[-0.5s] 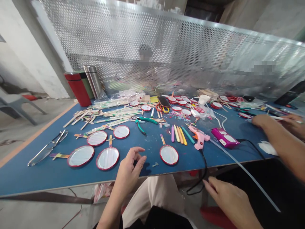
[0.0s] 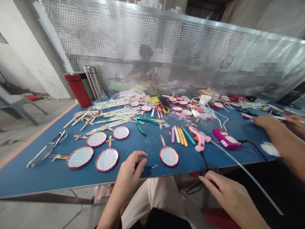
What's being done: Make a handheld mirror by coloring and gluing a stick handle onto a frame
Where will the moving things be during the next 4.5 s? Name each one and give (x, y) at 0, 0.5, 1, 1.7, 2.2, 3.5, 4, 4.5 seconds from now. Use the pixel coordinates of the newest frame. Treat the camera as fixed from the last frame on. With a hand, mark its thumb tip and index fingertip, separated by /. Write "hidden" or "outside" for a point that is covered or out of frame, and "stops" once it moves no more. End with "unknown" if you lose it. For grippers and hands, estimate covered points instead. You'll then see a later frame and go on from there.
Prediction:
left hand: (145, 159)/(146, 159) (147, 162)/(150, 165) (148, 162)/(149, 165) (153, 165)/(155, 164) (141, 148)/(141, 139) (133, 146)/(136, 148) (135, 148)/(136, 149) (137, 149)/(137, 149)
right hand: (202, 177)/(207, 187) (168, 163)/(173, 145) (164, 162)/(169, 142) (180, 138)/(178, 142) (169, 125)/(168, 127) (136, 121)/(136, 117) (131, 124)/(131, 119) (138, 126)/(137, 125)

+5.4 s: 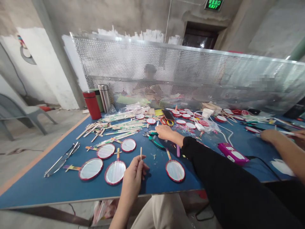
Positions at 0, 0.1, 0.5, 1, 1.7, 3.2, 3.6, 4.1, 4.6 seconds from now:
green-handled cutting pliers: (152, 137) (152, 137) (153, 125) (165, 124) (223, 182) (159, 195) (159, 195) (159, 193) (159, 191)
thin wooden craft stick: (141, 154) (140, 154) (141, 154) (141, 155) (153, 160) (152, 164) (153, 169) (156, 172) (156, 171)
left hand: (144, 159)/(145, 157) (144, 159)/(143, 160) (142, 159)/(143, 163) (140, 158)/(143, 162) (150, 165)/(150, 170) (148, 168)/(149, 176) (150, 172)/(150, 182) (151, 172)/(150, 185) (151, 170)/(148, 185)
right hand: (155, 135)/(155, 131) (155, 135)/(155, 132) (162, 127)/(157, 124) (164, 125)/(162, 124) (242, 201)/(226, 191) (160, 224)/(159, 205) (160, 223)/(159, 207) (161, 213)/(161, 206) (160, 210)/(160, 201)

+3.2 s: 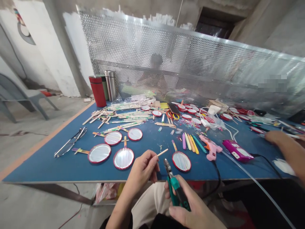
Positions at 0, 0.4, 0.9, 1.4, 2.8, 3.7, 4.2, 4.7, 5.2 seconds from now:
green-handled cutting pliers: (173, 181) (172, 182) (172, 180) (172, 179) (167, 180) (165, 183) (170, 182) (166, 175) (165, 175)
thin wooden craft stick: (162, 153) (162, 157) (166, 161) (165, 160) (158, 163) (157, 164) (165, 162) (159, 156) (159, 157)
left hand: (158, 156)/(158, 164) (160, 161)/(159, 170) (161, 160)/(159, 173) (161, 159)/(157, 172) (168, 165)/(164, 166) (165, 165)/(161, 167) (162, 161)/(158, 175) (155, 156)/(152, 172) (155, 156)/(151, 171)
right hand: (170, 207)/(168, 191) (170, 206)/(167, 192) (171, 198)/(170, 192) (169, 195)/(168, 187) (167, 196)/(167, 188) (164, 204)/(160, 183) (169, 201)/(166, 175) (166, 194)/(164, 191) (168, 196)/(163, 193)

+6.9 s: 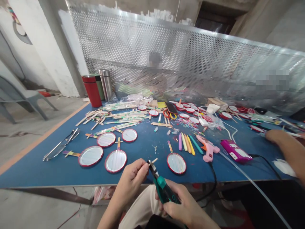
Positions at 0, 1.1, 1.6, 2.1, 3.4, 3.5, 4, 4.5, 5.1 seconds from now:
green-handled cutting pliers: (160, 182) (160, 183) (161, 185) (162, 187) (162, 186) (161, 186) (161, 186) (164, 185) (169, 186)
thin wooden craft stick: (152, 162) (154, 162) (153, 165) (154, 166) (154, 164) (153, 164) (153, 164) (157, 164) (162, 166)
left hand: (148, 163)/(144, 176) (150, 163)/(145, 178) (150, 167)/(144, 181) (150, 167)/(144, 182) (148, 166)/(144, 182) (147, 165)/(143, 182) (148, 167)/(142, 182) (150, 167)/(148, 175) (154, 167)/(151, 181)
right hand: (166, 206)/(159, 198) (165, 205)/(159, 200) (166, 212)/(157, 204) (167, 213)/(158, 206) (168, 211)/(160, 204) (168, 212)/(159, 205) (168, 214)/(159, 205) (168, 205)/(163, 200) (175, 203)/(166, 178)

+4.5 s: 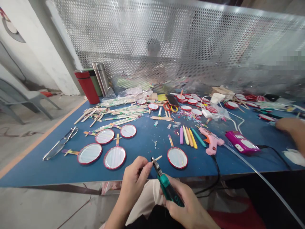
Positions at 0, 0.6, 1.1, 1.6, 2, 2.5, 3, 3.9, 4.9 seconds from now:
green-handled cutting pliers: (163, 180) (170, 179) (167, 181) (167, 183) (162, 183) (162, 180) (165, 172) (169, 149) (153, 119)
thin wooden craft stick: (156, 160) (161, 161) (160, 162) (158, 162) (152, 161) (152, 159) (148, 158) (141, 154) (145, 155)
left hand: (149, 163)/(147, 171) (154, 163)/(151, 176) (154, 163)/(149, 176) (151, 165)/(146, 183) (146, 163)/(147, 179) (146, 161)/(144, 176) (146, 157)/(145, 173) (142, 154)/(145, 162) (145, 157)/(148, 162)
right hand: (168, 200)/(163, 196) (176, 197)/(166, 172) (172, 197)/(167, 170) (170, 202)/(157, 184) (165, 204)/(158, 198) (168, 204)/(161, 199) (168, 190)/(158, 190) (172, 163)/(157, 153) (157, 119)/(153, 118)

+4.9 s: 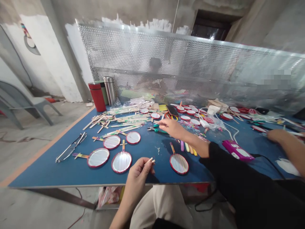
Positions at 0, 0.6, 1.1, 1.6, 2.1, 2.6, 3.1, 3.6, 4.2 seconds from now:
thin wooden craft stick: (151, 160) (151, 158) (151, 154) (159, 164) (165, 169) (165, 168) stops
pink hot glue gun: (211, 148) (211, 148) (211, 148) (211, 148) (211, 148) (211, 148) (211, 148) (219, 153) (234, 163)
left hand: (151, 160)/(153, 166) (154, 159)/(156, 165) (153, 154)/(156, 159) (158, 164)/(160, 178) (161, 171)/(161, 176) (162, 171)/(160, 174) (162, 169)/(161, 173) stops
right hand: (160, 127)/(156, 126) (160, 153)/(159, 156) (160, 148)/(159, 150) (162, 165)/(157, 167) (185, 166)/(178, 165) (236, 170)/(230, 170) (224, 149)/(228, 154) unknown

